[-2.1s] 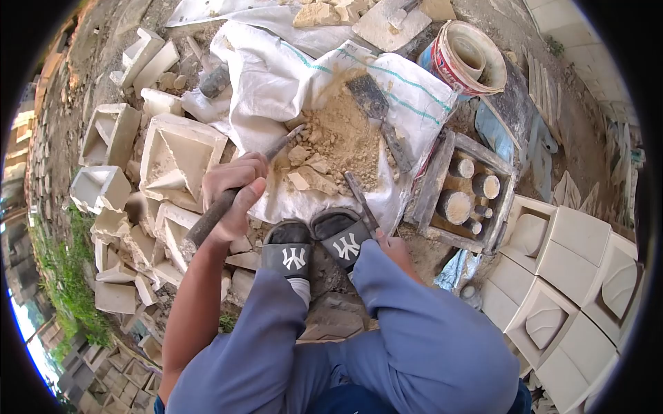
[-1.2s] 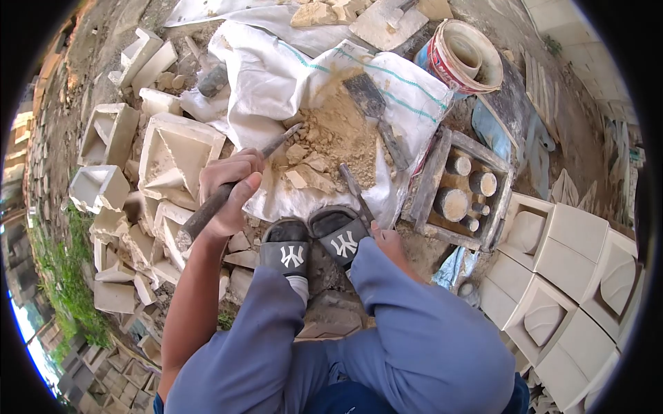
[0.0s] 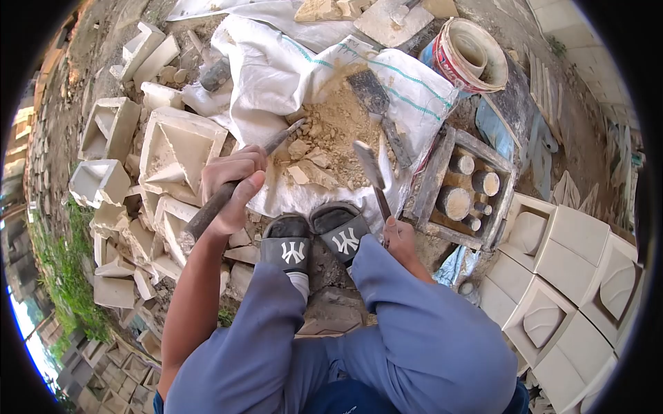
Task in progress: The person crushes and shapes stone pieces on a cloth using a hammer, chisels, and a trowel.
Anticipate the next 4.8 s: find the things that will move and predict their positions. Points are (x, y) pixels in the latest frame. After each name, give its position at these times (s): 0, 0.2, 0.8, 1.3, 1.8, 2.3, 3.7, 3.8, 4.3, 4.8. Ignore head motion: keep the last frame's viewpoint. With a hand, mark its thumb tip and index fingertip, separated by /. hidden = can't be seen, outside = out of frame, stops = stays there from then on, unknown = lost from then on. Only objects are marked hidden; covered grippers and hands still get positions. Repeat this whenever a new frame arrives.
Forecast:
wooden-handled hammer: (245, 176) (244, 176) (244, 176) (242, 177) (244, 177) (243, 176) (226, 95) (203, 97) (249, 128) (264, 129)
long flat metal chisel: (376, 184) (361, 199) (357, 191) (360, 187) (365, 188) (378, 188) (364, 196) (364, 197) (352, 155) (338, 140)
right hand: (387, 220)/(386, 237) (380, 225)/(383, 241) (376, 220)/(382, 240) (377, 220)/(383, 239) (380, 221)/(380, 239) (385, 223)/(383, 238) (375, 223)/(380, 241) (374, 224)/(380, 242) (364, 190)/(365, 216) (356, 171)/(359, 191)

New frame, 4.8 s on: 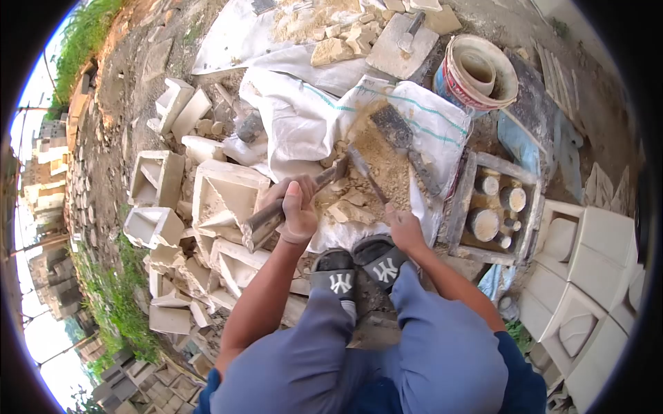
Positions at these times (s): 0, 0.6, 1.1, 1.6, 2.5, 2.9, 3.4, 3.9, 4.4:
wooden-handled hammer: (298, 195) (301, 202) (310, 189) (307, 171) (279, 179) (295, 152) (305, 149) (302, 161) (298, 167)
long flat metal chisel: (370, 179) (382, 187) (384, 179) (382, 188) (386, 187) stops
left hand: (287, 185)/(290, 208) (299, 196)/(304, 215) (307, 179)/(311, 201) (306, 149)/(306, 175) (283, 138)/(286, 169) (296, 125)/(299, 148) (307, 125)/(315, 145) (299, 125)/(303, 145) (303, 131)/(305, 160)
right hand: (388, 206)/(394, 224) (394, 215)/(396, 231) (399, 208)/(403, 230) (400, 213)/(405, 235) (400, 211)/(403, 235) (403, 204)/(402, 231) stops

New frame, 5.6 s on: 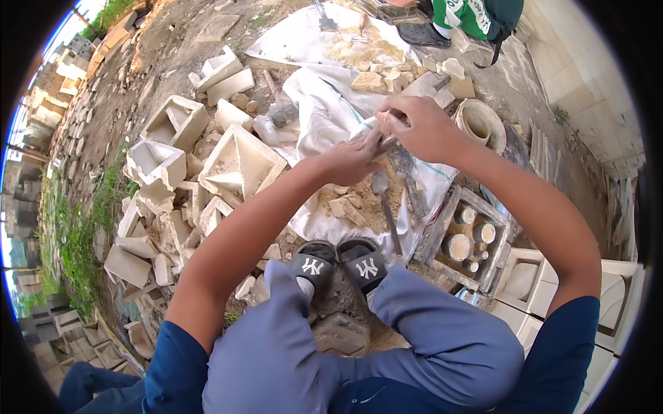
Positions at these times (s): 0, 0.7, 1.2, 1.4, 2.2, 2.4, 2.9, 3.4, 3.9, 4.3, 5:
wooden-handled hammer: (385, 132) (366, 119) (358, 107) (367, 115) (378, 119) (387, 112) (382, 117) (382, 120) (389, 110) (382, 112) (374, 118)
left hand: (381, 160)/(381, 131) (313, 191)/(306, 165) (312, 187)/(298, 160) (310, 186)/(296, 161) (310, 182)/(296, 162) unknown
right hand: (382, 111)/(385, 107) (353, 86)/(360, 108) (337, 98)/(345, 120) (347, 103)/(349, 122) (372, 91)/(374, 108) (380, 83)/(383, 100) (386, 82)/(380, 106) (383, 88)/(379, 110) (384, 80)/(378, 105) (371, 89)/(372, 109) (370, 89)/(373, 111)

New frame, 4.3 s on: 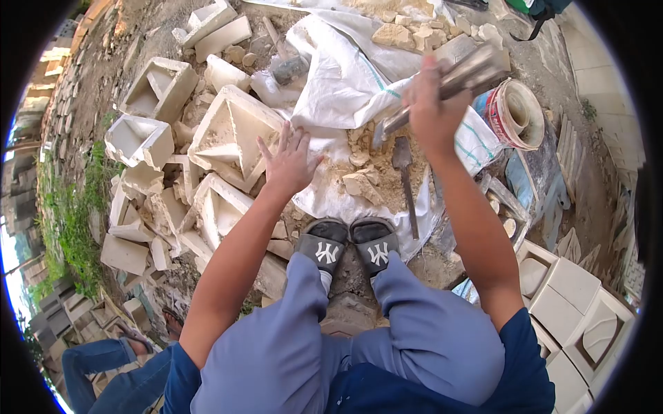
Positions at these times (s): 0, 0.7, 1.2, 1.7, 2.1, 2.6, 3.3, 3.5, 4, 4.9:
wooden-handled hammer: (433, 95) (420, 100) (449, 100) (448, 138) (451, 150) (472, 159) (470, 161) (478, 154) (461, 153) (473, 158)
right hand: (422, 60)/(419, 87) (419, 60)/(420, 90) (442, 63)/(441, 89) (456, 102)/(456, 134) (476, 119)/(471, 149) (489, 128)/(485, 161) (482, 133)/(482, 161) (486, 127)/(484, 154) (486, 128)/(483, 154) (485, 135)/(483, 160)

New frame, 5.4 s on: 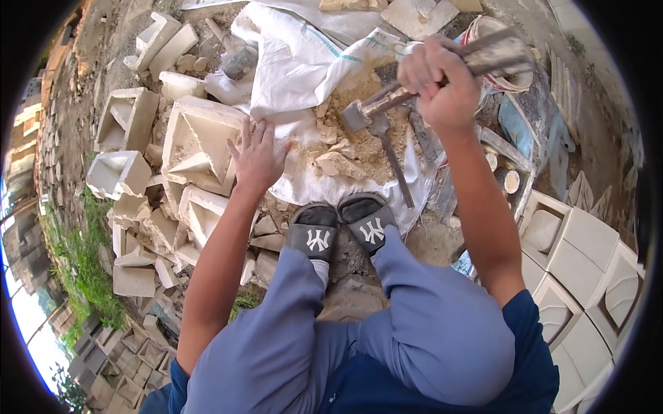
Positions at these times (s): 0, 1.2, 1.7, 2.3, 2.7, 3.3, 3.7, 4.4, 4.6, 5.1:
wooden-handled hammer: (425, 82) (426, 76) (415, 73) (392, 68) (367, 77) (266, 110) (265, 116) (306, 127) (298, 126) (310, 128)
long flat metal chisel: (392, 157) (392, 157) (392, 157) (392, 157) (392, 157) (390, 154) (399, 142) (408, 106) (376, 113) (382, 98)
right hand: (427, 52)/(439, 81) (426, 47)/(433, 75) (407, 41)/(421, 65) (382, 39)/(379, 64) (330, 87)/(349, 80) (391, 168)/(409, 167) (416, 174)/(418, 162) (425, 57)/(429, 102) (380, 76)/(386, 111) (378, 59)/(377, 93)

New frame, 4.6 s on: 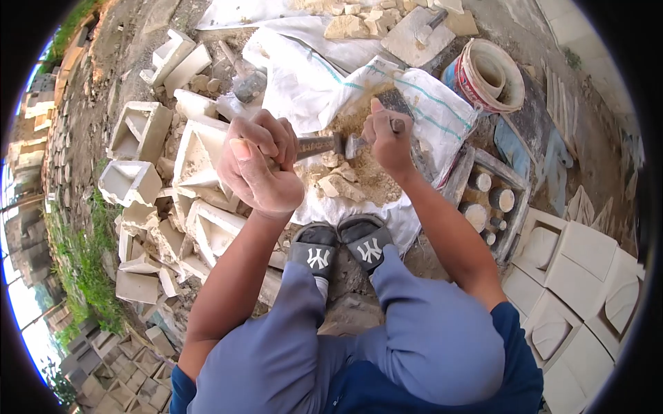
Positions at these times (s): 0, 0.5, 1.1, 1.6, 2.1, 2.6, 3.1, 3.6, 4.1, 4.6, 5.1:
wooden-handled hammer: (295, 148) (305, 149) (328, 132) (316, 120) (300, 117) (293, 122) (299, 125) (306, 123) (298, 128) (302, 142) (295, 153)
long flat metal chisel: (371, 138) (374, 124) (367, 118) (372, 114) (361, 114) (352, 127) (368, 122) (374, 116) (414, 89) (419, 108) (419, 108)
dark-bladed scraper trowel: (401, 111) (401, 111) (401, 111) (401, 111) (401, 111) (401, 111) (401, 111) (401, 111) (401, 111) (407, 133) (408, 125)
left hand: (227, 141)/(271, 151) (250, 137)/(287, 153) (282, 89)/(312, 114) (253, 81)/(290, 107) (229, 87)/(270, 105) (229, 94)/(267, 113) (248, 92)/(282, 118) (258, 93)/(287, 121) (242, 103)/(276, 122) (249, 103)/(277, 129) (245, 113)/(271, 142)
right hand: (374, 103)/(379, 136) (371, 88)/(371, 119) (361, 82)/(360, 110) (372, 86)/(370, 114) (373, 89)/(375, 120) (364, 103)/(368, 132) (395, 103)/(394, 134) (399, 89)/(398, 117) (467, 76)/(457, 82) (407, 155)/(423, 136) (409, 167)/(422, 153)

